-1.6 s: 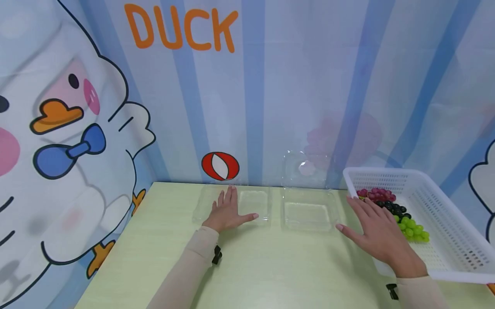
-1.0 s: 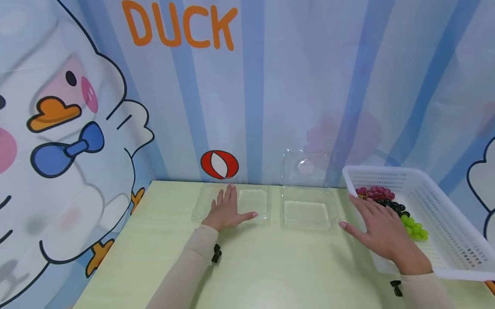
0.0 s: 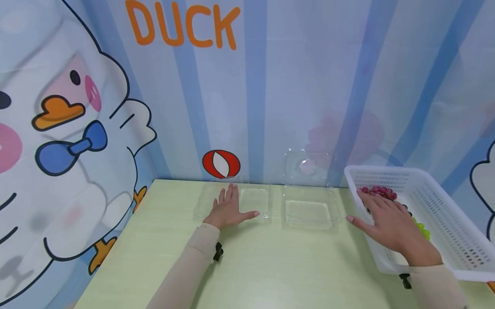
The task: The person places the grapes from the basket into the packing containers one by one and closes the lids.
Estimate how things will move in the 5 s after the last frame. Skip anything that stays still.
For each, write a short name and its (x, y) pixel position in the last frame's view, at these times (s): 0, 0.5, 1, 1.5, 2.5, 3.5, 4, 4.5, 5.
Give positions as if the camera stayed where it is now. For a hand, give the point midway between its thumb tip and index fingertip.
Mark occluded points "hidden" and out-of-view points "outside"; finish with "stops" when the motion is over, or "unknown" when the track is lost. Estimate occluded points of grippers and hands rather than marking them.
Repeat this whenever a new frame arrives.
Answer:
right hand: (345, 201) (345, 200) (344, 203) (346, 203) (348, 203) (352, 200) (355, 200) (358, 200) (361, 199)

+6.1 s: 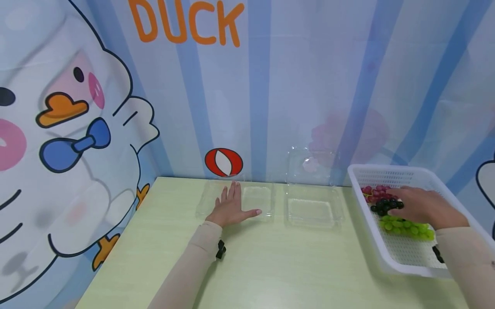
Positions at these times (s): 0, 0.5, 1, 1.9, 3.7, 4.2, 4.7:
right hand: (376, 199) (378, 200) (381, 201) (387, 207) stops

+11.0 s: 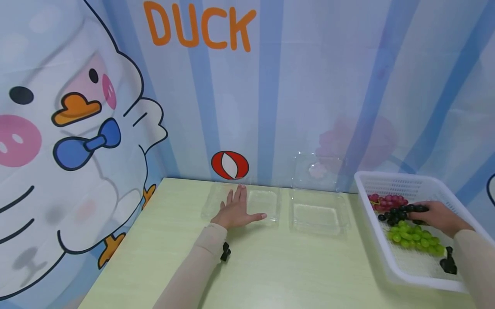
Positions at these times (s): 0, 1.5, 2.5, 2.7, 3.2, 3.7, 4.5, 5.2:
black grape bunch: (401, 213) (405, 198) (410, 190) (412, 191) (413, 185) (403, 180) (378, 179) (359, 177)
right hand: (396, 205) (399, 190) (405, 184) (406, 184) (406, 179) (391, 174) (369, 174) (351, 172)

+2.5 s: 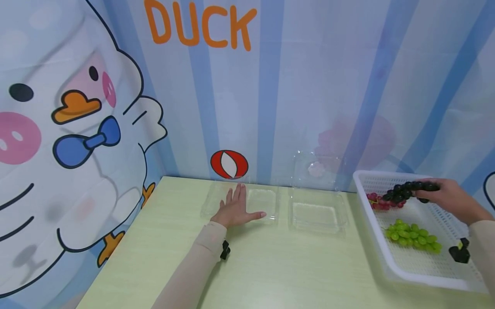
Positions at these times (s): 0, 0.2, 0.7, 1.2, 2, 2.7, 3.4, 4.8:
black grape bunch: (408, 190) (409, 190) (410, 184) (401, 180) (376, 179) (357, 176) (344, 179) (319, 181)
right hand: (403, 183) (404, 183) (403, 178) (389, 174) (368, 173) (350, 171) (338, 173) (313, 177)

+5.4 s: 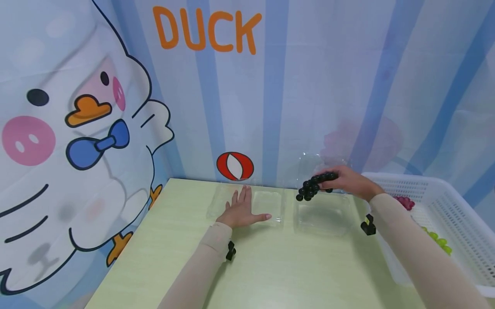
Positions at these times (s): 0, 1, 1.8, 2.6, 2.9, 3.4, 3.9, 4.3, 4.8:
black grape bunch: (314, 185) (300, 188) (290, 190) (280, 193) (277, 193) (272, 198) (269, 199) (265, 201) (261, 202)
right hand: (309, 180) (297, 183) (287, 184) (278, 187) (275, 188) (270, 193) (267, 195) (263, 198) (260, 198)

